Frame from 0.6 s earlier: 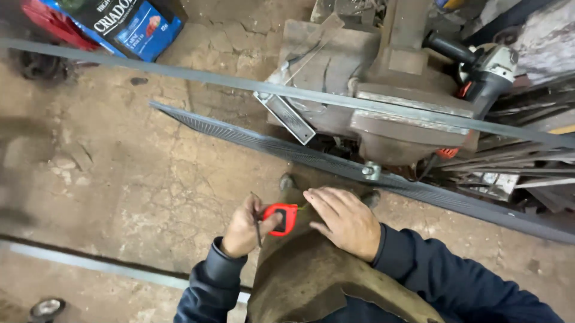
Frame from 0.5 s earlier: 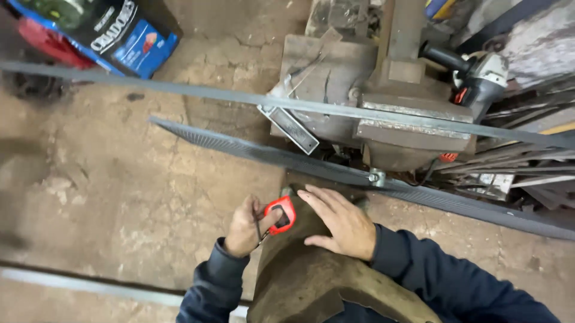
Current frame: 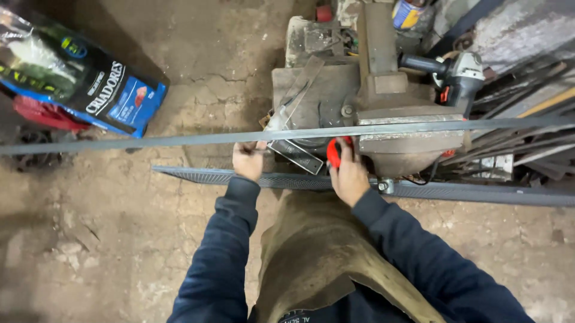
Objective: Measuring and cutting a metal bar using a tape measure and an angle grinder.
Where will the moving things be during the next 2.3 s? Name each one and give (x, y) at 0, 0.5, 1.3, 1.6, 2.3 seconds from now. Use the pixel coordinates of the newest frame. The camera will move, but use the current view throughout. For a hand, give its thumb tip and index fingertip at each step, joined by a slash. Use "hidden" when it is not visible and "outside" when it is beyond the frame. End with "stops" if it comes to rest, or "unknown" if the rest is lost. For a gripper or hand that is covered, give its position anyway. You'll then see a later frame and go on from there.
red tape measure: (339, 151) (341, 129) (327, 145) hidden hidden
metal try square: (282, 131) (278, 133) (293, 252) (402, 311) (526, 187)
thin dark pencil: hidden hidden (259, 267) (307, 271) hidden
left hand: (265, 143)/(256, 146) (259, 147)/(249, 152) (239, 273)/(251, 274) (282, 277)/(292, 268) (523, 228)/(515, 223)
right hand: (329, 166)/(339, 137) (313, 153)/(313, 133) (333, 266)/(314, 250) (442, 308)/(423, 293) (540, 232)/(557, 198)

